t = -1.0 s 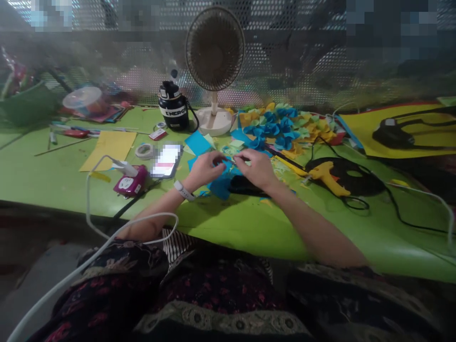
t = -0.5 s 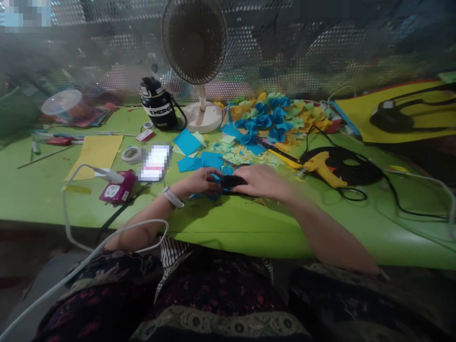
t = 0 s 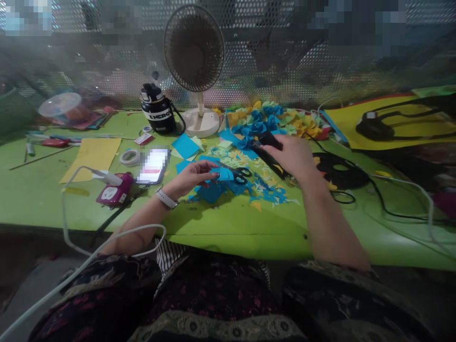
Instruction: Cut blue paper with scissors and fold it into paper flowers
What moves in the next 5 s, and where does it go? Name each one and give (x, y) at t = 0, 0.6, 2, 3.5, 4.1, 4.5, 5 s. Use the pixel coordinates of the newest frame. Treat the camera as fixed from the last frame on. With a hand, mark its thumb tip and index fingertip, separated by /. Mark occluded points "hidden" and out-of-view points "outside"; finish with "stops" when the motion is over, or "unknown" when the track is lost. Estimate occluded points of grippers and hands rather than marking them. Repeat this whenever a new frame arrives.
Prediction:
black stapler: (275, 148) (271, 163) stops
left hand: (226, 173)/(226, 166) (227, 171)/(227, 162) (231, 176)/(234, 167) (232, 179)/(229, 157) (224, 167)/(227, 161) stops
right hand: (269, 147)/(275, 144) (241, 166)/(238, 163) (232, 182)/(226, 177) (236, 163)/(236, 158) (234, 167)/(233, 159) stops

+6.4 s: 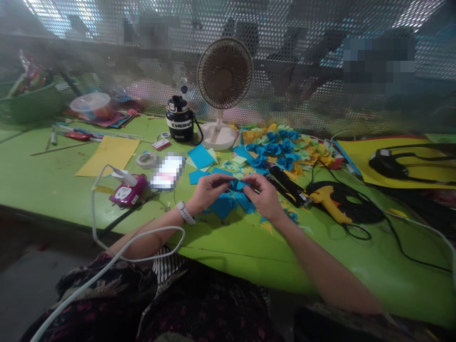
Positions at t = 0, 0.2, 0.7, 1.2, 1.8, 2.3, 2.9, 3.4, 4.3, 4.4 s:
folded blue paper piece: (237, 185) (237, 185) (233, 182) (228, 180) (235, 185) (235, 180) (237, 181) (240, 184) stops
left hand: (239, 183)/(242, 178) (239, 183)/(241, 177) (242, 182)/(241, 171) (241, 180)/(238, 169) (240, 184)/(242, 179) (236, 175)/(235, 172) (238, 177)/(236, 174) (238, 178)/(241, 171) (236, 176)/(241, 175) (236, 175)/(241, 175)
right hand: (250, 184)/(249, 179) (251, 184)/(249, 180) (251, 184)/(243, 177) (246, 189)/(239, 178) (250, 184)/(244, 180) (257, 177)/(255, 171) (254, 181)/(252, 172) (249, 182)/(247, 179) stops

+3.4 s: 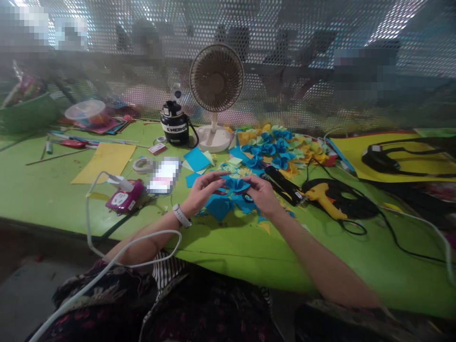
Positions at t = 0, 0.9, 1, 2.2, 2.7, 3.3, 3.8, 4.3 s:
left hand: (234, 179)/(237, 173) (231, 177)/(237, 176) (231, 177)/(237, 176) (228, 185)/(238, 180) (230, 188)/(238, 184) (233, 192)/(234, 195) (236, 196)/(241, 177) (236, 193)/(238, 171)
right hand: (245, 183)/(243, 181) (243, 186)/(243, 183) (243, 186)/(243, 183) (250, 188)/(238, 180) (251, 189)/(239, 184) (243, 190)/(238, 190) (238, 195)/(231, 184) (240, 182)/(230, 177)

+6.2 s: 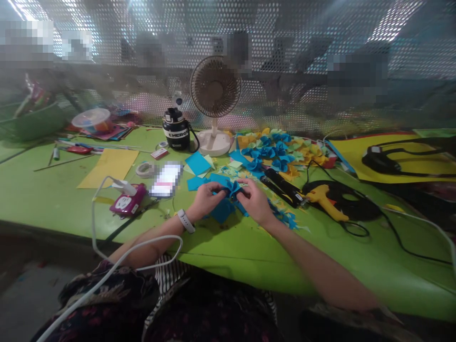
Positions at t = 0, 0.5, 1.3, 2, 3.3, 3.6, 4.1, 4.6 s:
black-handled scissors: (246, 192) (246, 192) (246, 192) (245, 192) (252, 179) (251, 182) (237, 188) (237, 188)
folded blue paper piece: (233, 189) (223, 178) (222, 181) hidden (216, 179) (218, 177) stops
left hand: (234, 189)/(234, 193) (226, 178)/(226, 179) (224, 176)/(220, 181) unknown
right hand: (244, 191)/(243, 181) (260, 173)/(261, 172) (261, 179)/(257, 177) (258, 196)/(261, 190) (264, 186)/(264, 180) (257, 187)/(259, 182) (240, 195)/(249, 192) (240, 193)/(248, 192)

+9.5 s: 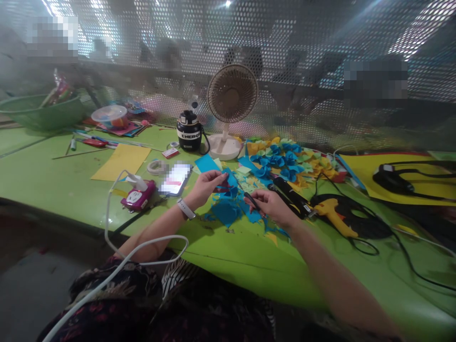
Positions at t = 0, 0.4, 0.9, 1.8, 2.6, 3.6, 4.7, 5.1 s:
black-handled scissors: (246, 195) (246, 195) (246, 195) (240, 198) (261, 185) hidden (261, 186) (261, 186)
folded blue paper piece: (231, 180) (231, 180) (232, 181) (228, 185) (219, 187) (234, 188) (243, 189) (244, 189)
left hand: (238, 172)/(232, 178) (238, 173)/(231, 178) (238, 173)/(232, 178) (230, 176)/(239, 175) (232, 178)/(235, 172) (246, 187)/(248, 181) (250, 194)/(249, 194) (248, 191)/(245, 194)
right hand: (249, 197)/(257, 203) (250, 197)/(258, 203) (249, 197)/(258, 204) (241, 202)/(252, 207) (262, 188)/(266, 190) (256, 193)/(256, 197) (251, 190)/(247, 193) (251, 191)/(247, 194)

